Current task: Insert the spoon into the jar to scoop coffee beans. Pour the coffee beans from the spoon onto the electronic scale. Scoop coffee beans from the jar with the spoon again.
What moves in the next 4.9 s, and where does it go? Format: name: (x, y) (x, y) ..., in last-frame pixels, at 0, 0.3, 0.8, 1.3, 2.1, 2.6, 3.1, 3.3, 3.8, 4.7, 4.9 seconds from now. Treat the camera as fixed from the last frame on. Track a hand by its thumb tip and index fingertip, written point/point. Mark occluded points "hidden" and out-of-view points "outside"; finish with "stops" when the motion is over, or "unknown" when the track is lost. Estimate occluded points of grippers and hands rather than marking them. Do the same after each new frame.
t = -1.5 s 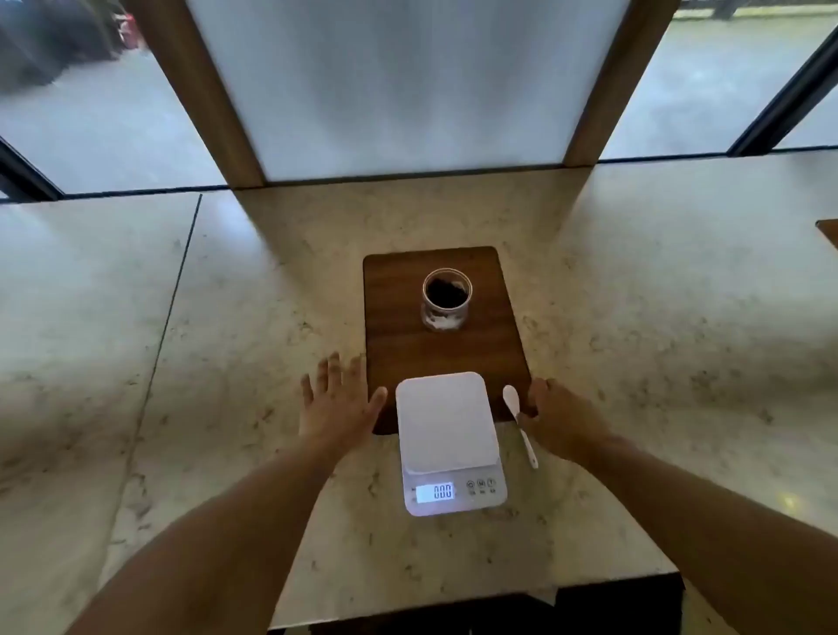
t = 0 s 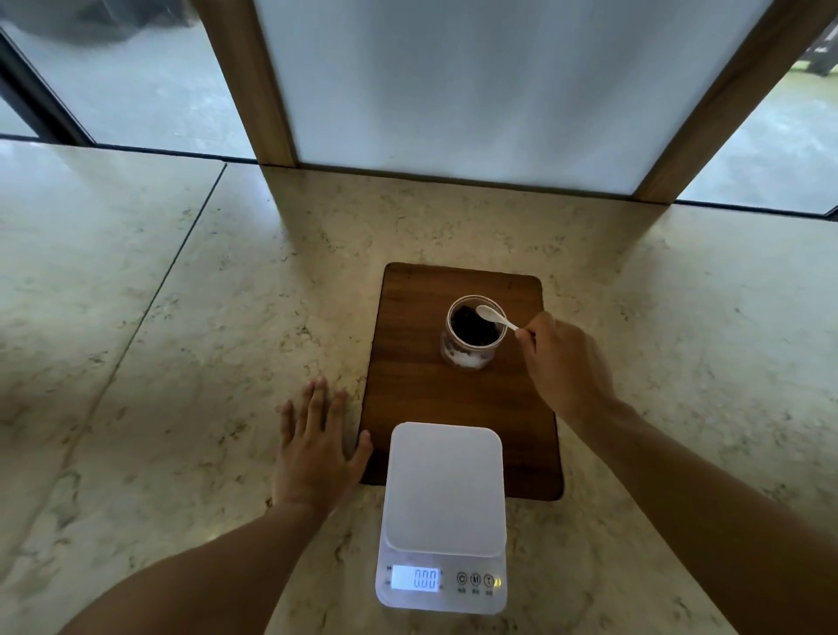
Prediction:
small white plastic spoon: (501, 321) (495, 326) (491, 327) (490, 329) (496, 328) (487, 341) (479, 466) (473, 478) (480, 442) (495, 327) (494, 334)
spoonful of dark coffee beans: hidden hidden hidden (465, 322) (474, 317) (461, 328) (452, 458) (445, 473) (442, 483) stops
right hand: (521, 328)/(534, 341) (510, 323)/(524, 335) (511, 316)/(522, 342) (514, 318)/(518, 344) (528, 325)/(519, 345) (518, 338)/(511, 363) (512, 461)/(510, 486) (506, 473)/(508, 497) (524, 454)/(525, 469) (520, 326)/(524, 334) (512, 328)/(519, 341)

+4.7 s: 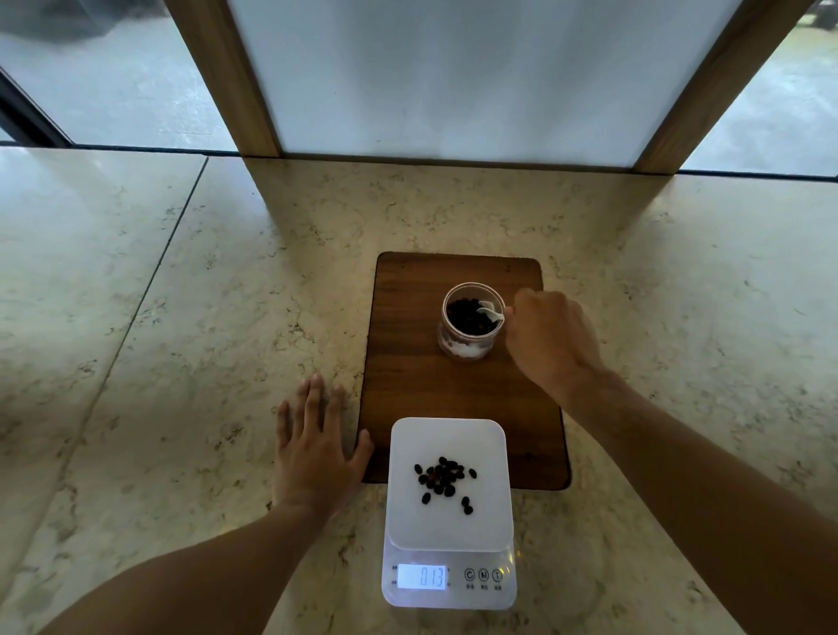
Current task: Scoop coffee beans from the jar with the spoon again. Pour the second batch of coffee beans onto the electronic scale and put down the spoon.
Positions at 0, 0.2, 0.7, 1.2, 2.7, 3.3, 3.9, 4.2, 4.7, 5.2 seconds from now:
small white plastic spoon: (492, 314) (492, 321) (487, 324) (485, 321) (491, 415) (483, 460) (519, 436) (533, 463) stops
spoonful of dark coffee beans: hidden hidden hidden (461, 313) (465, 403) (452, 455) stops
left hand: (364, 430)/(333, 384) (363, 431)/(333, 385) (364, 431)/(332, 385) (363, 430)/(333, 384) (363, 430)/(332, 384) (362, 430)/(332, 385) (362, 430)/(332, 385) (363, 430)/(331, 385) (365, 432)/(332, 385) (367, 464)/(325, 411)
right hand: (519, 312)/(523, 320) (510, 314)/(519, 328) (509, 313)/(515, 343) (511, 312)/(514, 338) (524, 408)/(522, 432) (519, 459)/(523, 479) (545, 468)/(537, 482) (545, 499)/(541, 509) (541, 506)/(544, 506) (536, 504)/(542, 509)

